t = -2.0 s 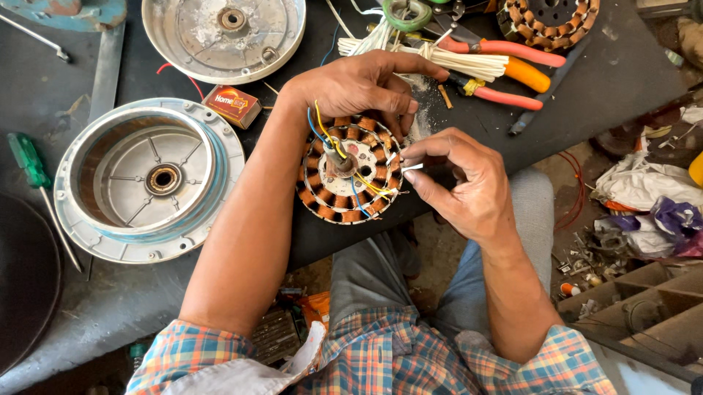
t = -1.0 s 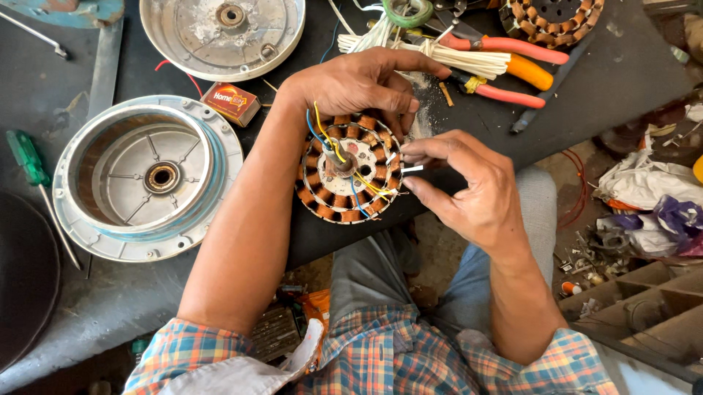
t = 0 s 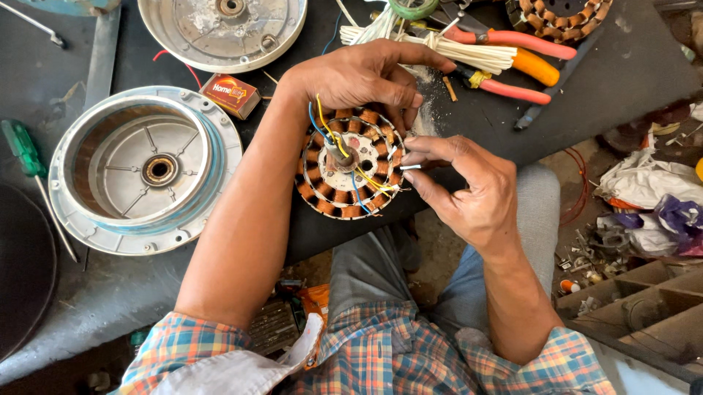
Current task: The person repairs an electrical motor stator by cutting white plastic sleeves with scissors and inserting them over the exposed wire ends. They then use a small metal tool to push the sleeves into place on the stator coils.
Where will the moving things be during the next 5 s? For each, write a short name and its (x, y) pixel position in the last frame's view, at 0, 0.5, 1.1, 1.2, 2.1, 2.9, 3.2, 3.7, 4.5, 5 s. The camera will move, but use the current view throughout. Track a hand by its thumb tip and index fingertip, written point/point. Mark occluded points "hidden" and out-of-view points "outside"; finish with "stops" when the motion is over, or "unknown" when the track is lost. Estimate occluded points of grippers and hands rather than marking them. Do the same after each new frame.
copper-wound stator with shaft and coloured wires: (349, 163) (349, 163) (349, 163) (349, 163) (381, 175) (380, 164) (372, 168) (376, 163) (383, 156) (382, 151)
short white sleeve piece: (410, 167) (414, 169) (459, 165) (462, 159) hidden hidden hidden hidden hidden hidden
left hand: (418, 105)/(453, 67) (415, 110)/(457, 68) (436, 127)/(478, 75) (428, 122)/(465, 59) (364, 197)/(370, 141) (378, 214)/(368, 131) (381, 210)/(367, 128) (383, 185)/(372, 125) (412, 152)/(393, 81) (409, 153)/(405, 81)
right hand: (409, 173)/(412, 141) (415, 178)/(427, 144) (467, 168)/(486, 146) (471, 162)/(485, 143) (462, 140)/(455, 127) (411, 209)/(406, 204) (404, 188)/(401, 180) (413, 153)/(403, 140) (418, 137)/(417, 111) (419, 136)/(418, 107)

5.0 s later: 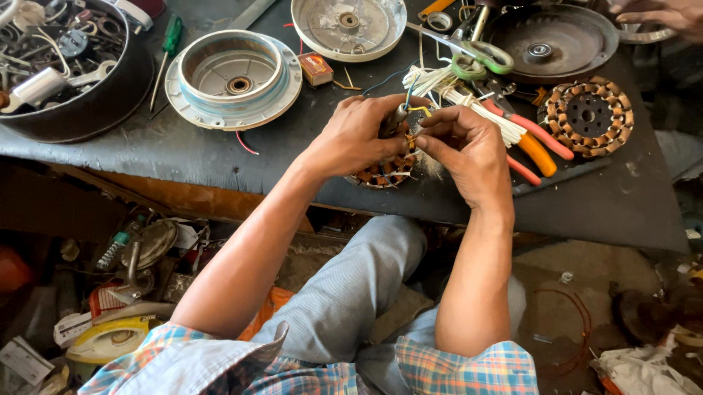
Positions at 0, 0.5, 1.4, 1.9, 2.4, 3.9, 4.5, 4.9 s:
copper-wound stator with shaft and coloured wires: (391, 154) (392, 152) (387, 151) (381, 151) (373, 145) (351, 163) (350, 155) (350, 155)
long white sleeve: hidden hidden hidden hidden hidden hidden (428, 162) (366, 178)
left hand: (404, 148)/(422, 98) (402, 146)/(421, 90) (396, 148)/(413, 95) (392, 150)/(408, 92) (388, 144)/(395, 93) (359, 177)/(349, 107) (336, 154)/(321, 102) (328, 153)/(357, 127)
right hand: (417, 141)/(425, 123) (423, 142)/(425, 130) (427, 144)/(431, 137) (430, 162)/(433, 135) (522, 138)/(527, 120) (423, 125)/(422, 117) (486, 252)/(483, 250) (453, 215)/(454, 201)

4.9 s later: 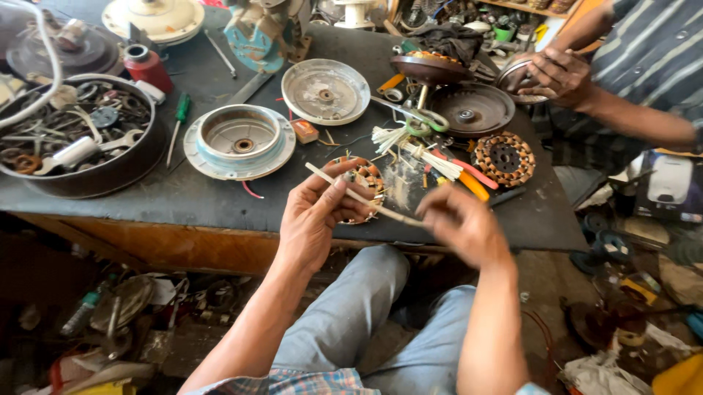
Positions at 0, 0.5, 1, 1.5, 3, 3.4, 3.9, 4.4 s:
green-handled scissors: (411, 114) (399, 103) (431, 120) (369, 299) (358, 268) (359, 265) (369, 272) (425, 292)
long white sleeve: (365, 199) (351, 199) (329, 192) (337, 195) (358, 207) (361, 209) (391, 202) (424, 200)
left hand: (341, 179)/(356, 163) (303, 180)/(343, 177) (284, 182)/(320, 160) (291, 188)/(324, 161) (310, 202)/(328, 165) (317, 202)/(334, 167) (333, 201)/(354, 175) (350, 195)/(375, 171)
right hand: (428, 221)/(427, 212) (419, 117)/(419, 99) (443, 155)/(450, 113) (399, 359)/(354, 304) (351, 320)/(345, 267) (355, 317)/(348, 263) (361, 328)/(360, 269) (426, 354)/(400, 292)

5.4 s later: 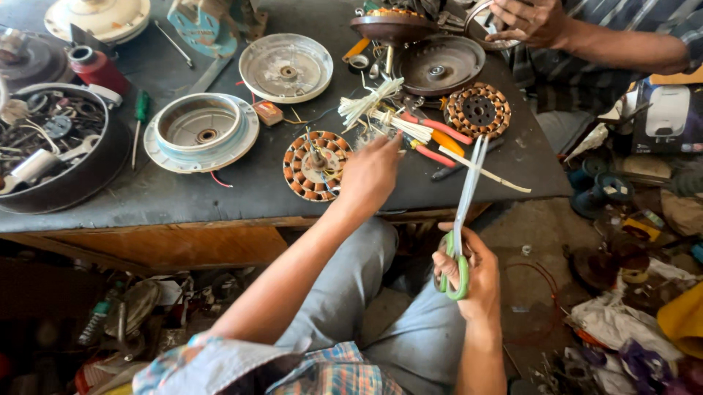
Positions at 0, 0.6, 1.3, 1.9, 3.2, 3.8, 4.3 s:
green-handled scissors: (458, 228) (444, 233) (395, 245) (391, 246) (390, 251) (390, 251) (394, 256)
long white sleeve: (483, 172) (483, 172) (433, 201) (427, 202) (405, 218) (412, 201) (420, 196)
left hand: (397, 155)/(399, 132) (419, 177)/(405, 134) (382, 195)/(367, 161) (371, 201)/(363, 172) (368, 198)/(396, 184) (372, 199)/(399, 197) (376, 205)/(401, 199)
right hand: (433, 257)/(440, 228) (422, 262)/(429, 233) (374, 286)/(378, 247) (379, 289)/(372, 252) (367, 284)/(376, 259) (378, 283)/(376, 259) (392, 283)/(381, 273)

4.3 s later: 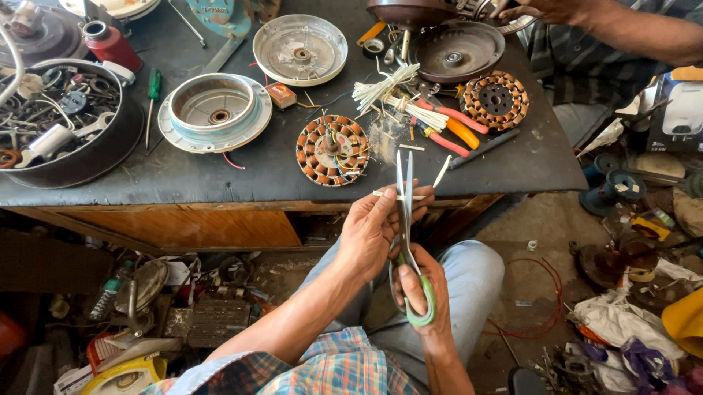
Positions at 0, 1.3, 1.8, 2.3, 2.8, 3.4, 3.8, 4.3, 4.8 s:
green-handled scissors: (405, 241) (416, 250) (464, 199) (500, 174) (489, 176) (429, 220) (432, 190) (429, 163) (438, 135)
long white sleeve: (438, 178) (410, 174) (422, 191) (423, 204) (431, 208) (441, 159) (446, 137) (441, 109) (431, 87)
short white sleeve piece: hidden (376, 185) (379, 191) (370, 196) (393, 220) hidden hidden hidden hidden
left hand: (389, 189)/(414, 185) (363, 176)/(396, 173) (367, 180)/(394, 185) (373, 192)/(386, 178) (407, 219)/(422, 229) (409, 171)/(412, 183) (410, 150)/(410, 161) (407, 130)/(414, 143) (409, 106)/(419, 117)
right hand: (403, 267)/(391, 259) (408, 284)/(400, 259) (439, 218)/(441, 196) (454, 191)/(477, 166) (447, 199)/(466, 173) (411, 255)/(412, 217) (410, 223)/(414, 189) (421, 196)/(412, 172) (445, 165)/(426, 156)

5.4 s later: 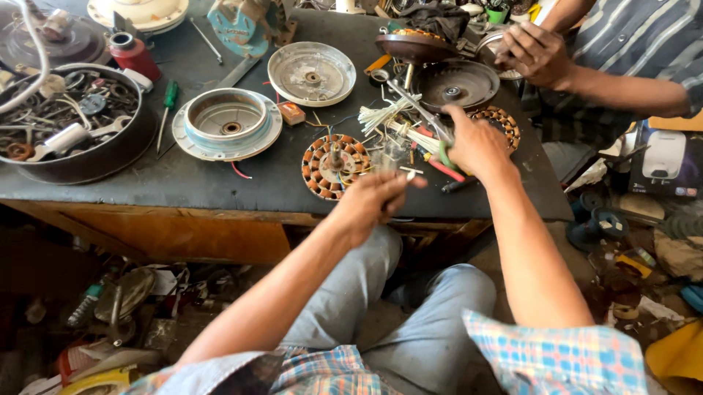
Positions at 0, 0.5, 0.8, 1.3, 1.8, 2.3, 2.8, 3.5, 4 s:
green-handled scissors: (437, 127) (400, 119) (415, 145) stops
short white sleeve piece: hidden (364, 241) (367, 255) (368, 267) (368, 261) (393, 217) (459, 174) (447, 176) (441, 176)
left hand: (404, 181)/(418, 187) (357, 242)/(373, 254) (363, 252)/(364, 268) (362, 283)/(364, 289) (358, 279)/(354, 279) (364, 251)/(371, 223) (413, 202)/(422, 183) (410, 194)/(416, 166) (419, 211)/(432, 182)
right hand: (437, 157)/(450, 111) (415, 157)/(408, 141) (370, 270)/(363, 255) (381, 265)/(384, 254) (381, 261)/(382, 251) (405, 219)/(411, 212) (460, 170)/(462, 165) (441, 180)/(451, 176) (434, 180)/(451, 175)

